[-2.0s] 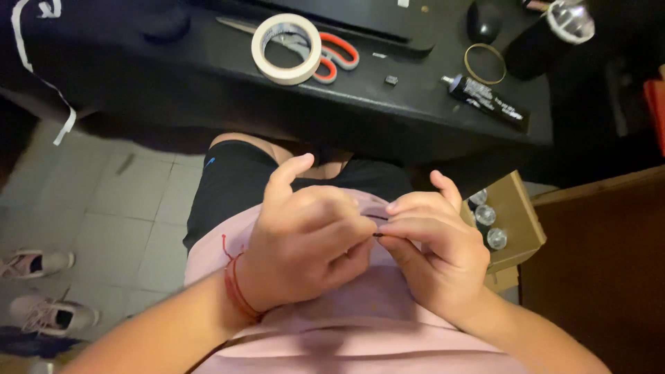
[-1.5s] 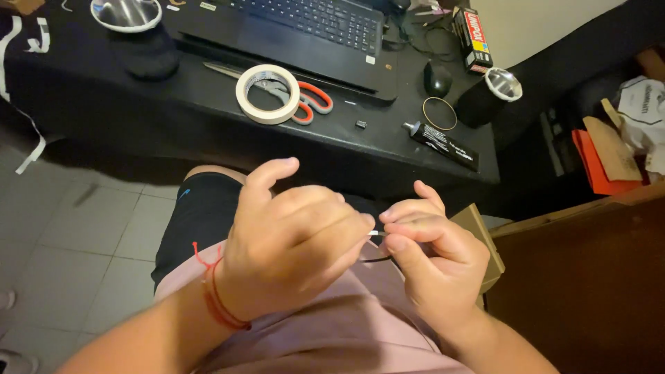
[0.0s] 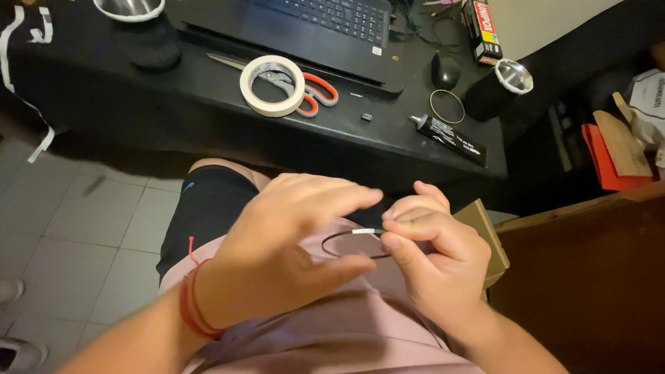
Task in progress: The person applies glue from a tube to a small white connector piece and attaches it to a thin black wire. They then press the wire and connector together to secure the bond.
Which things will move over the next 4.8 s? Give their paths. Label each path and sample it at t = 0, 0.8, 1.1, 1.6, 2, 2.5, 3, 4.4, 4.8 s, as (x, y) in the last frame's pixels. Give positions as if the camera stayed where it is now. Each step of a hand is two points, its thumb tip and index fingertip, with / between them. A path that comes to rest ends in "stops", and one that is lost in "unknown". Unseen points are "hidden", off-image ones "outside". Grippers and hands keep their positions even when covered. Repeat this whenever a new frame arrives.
thin dark hoop with white connector: (366, 244) (368, 241) (370, 242) (356, 213) (359, 214) (353, 222) (350, 228) (359, 235) (357, 242)
left hand: (369, 264)/(373, 197) (356, 246)/(355, 262) (364, 248)/(356, 273) (341, 241)/(360, 254) (361, 243)/(355, 258) (354, 241)/(348, 251) (361, 250)/(352, 261) (353, 244)/(350, 248) (342, 249)/(357, 261)
right hand: (386, 234)/(390, 242) (390, 251)/(386, 255) (383, 251)/(379, 255) (472, 229)/(455, 241) (421, 247)/(434, 252) (447, 300)/(423, 290) (376, 258)/(367, 247) (374, 251)/(372, 264) (369, 256)/(368, 277)

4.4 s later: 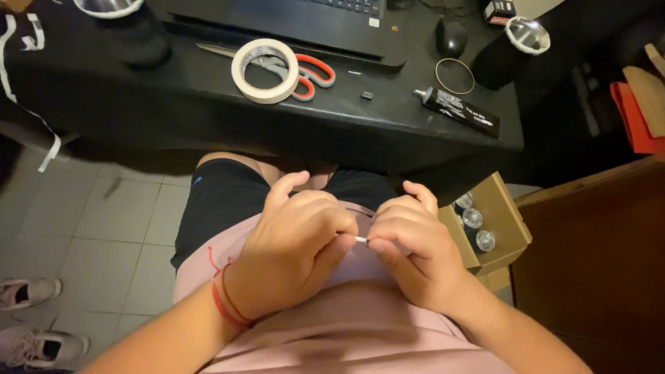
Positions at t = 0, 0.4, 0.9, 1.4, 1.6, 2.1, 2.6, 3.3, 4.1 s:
thin dark hoop with white connector: (355, 223) (356, 230) (355, 229) (364, 241) (359, 230) (361, 228) (365, 239) (364, 247) (367, 250)
left hand: (347, 234)/(346, 238) (340, 239)/(356, 251) (347, 237)/(351, 252) (355, 225)/(341, 237) (361, 229)/(352, 232) (356, 238)/(346, 253) (352, 233)/(347, 240) (342, 212)/(352, 221) (349, 209)/(353, 224)
right hand: (373, 239)/(373, 252) (369, 244)/(370, 265) (367, 246)/(372, 252) (370, 233)/(373, 238) (377, 226)/(379, 234) (375, 231)/(372, 240) (384, 229)/(384, 238) (385, 216)/(389, 229) (385, 219)/(390, 237)

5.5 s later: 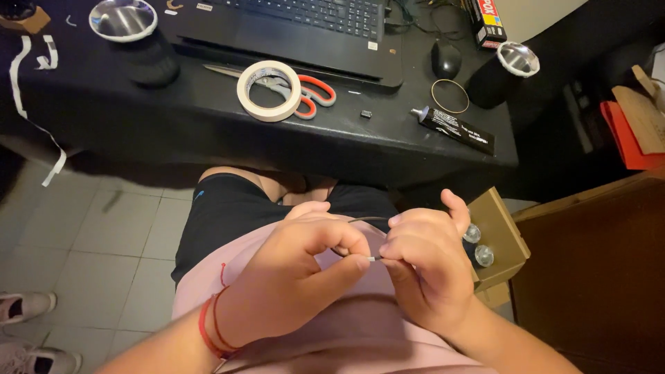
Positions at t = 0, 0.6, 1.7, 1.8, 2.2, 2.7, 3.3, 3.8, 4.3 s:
thin dark hoop with white connector: (369, 239) (369, 236) (365, 243) (365, 243) (365, 243) (370, 249) (368, 254) (359, 277) (388, 275)
left hand: (366, 257)/(353, 275) (363, 258)/(359, 264) (358, 258)/(344, 277) (357, 259)/(346, 276) (359, 258)/(346, 276) (355, 262)/(354, 249) (350, 255)/(345, 262) (341, 240)/(333, 259) (337, 231)/(352, 230)
right hand: (390, 254)/(385, 258) (392, 251)/(384, 261) (386, 253)/(380, 265) (385, 251)/(381, 264) (386, 251)/(380, 265) (392, 248)/(387, 257) (397, 243)/(395, 247) (378, 242)/(380, 243) (375, 231)/(377, 232)

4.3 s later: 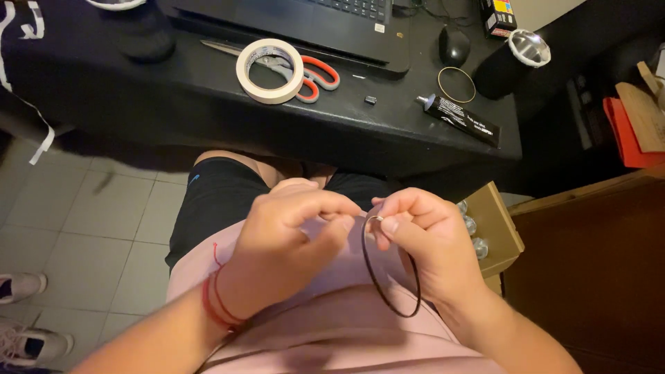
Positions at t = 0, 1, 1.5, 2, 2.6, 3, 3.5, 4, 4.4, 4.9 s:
thin dark hoop with white connector: (392, 267) (355, 281) (366, 212) (381, 195) (379, 189) (397, 186) (378, 183) (372, 180) (365, 177) outside
left hand: (341, 221)/(357, 221) (363, 235)/(361, 236) (347, 249)/(358, 239) (356, 240)/(364, 249) (377, 242)/(356, 242) (352, 246)/(340, 194) (333, 196)/(336, 183) (328, 192)/(331, 183) (322, 186)/(327, 184) (120, 10)/(127, 9)
right hand: (380, 221)/(382, 223) (368, 239)/(373, 239) (387, 241)/(390, 250) (420, 252)/(444, 234) (400, 237)/(398, 230) (409, 241)/(409, 235) (415, 212)/(403, 200) (406, 198)/(406, 201) (406, 189)/(402, 187) (377, 170)/(370, 174)

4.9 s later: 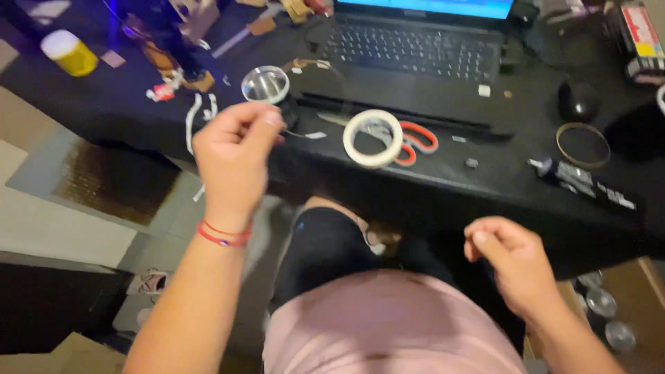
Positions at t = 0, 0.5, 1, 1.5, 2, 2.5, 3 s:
thin dark hoop with white connector: (310, 99) (245, 30) (280, 48) hidden hidden hidden hidden
small black tube cap: (472, 163) (472, 163) (472, 163) hidden hidden hidden (524, 152)
left hand: (273, 117)/(277, 115) (226, 43)/(230, 47) (265, 53)/(264, 57) (256, 64)/(261, 77) (373, 188)/(347, 196) (476, 154)/(475, 152) (527, 149)/(528, 141)

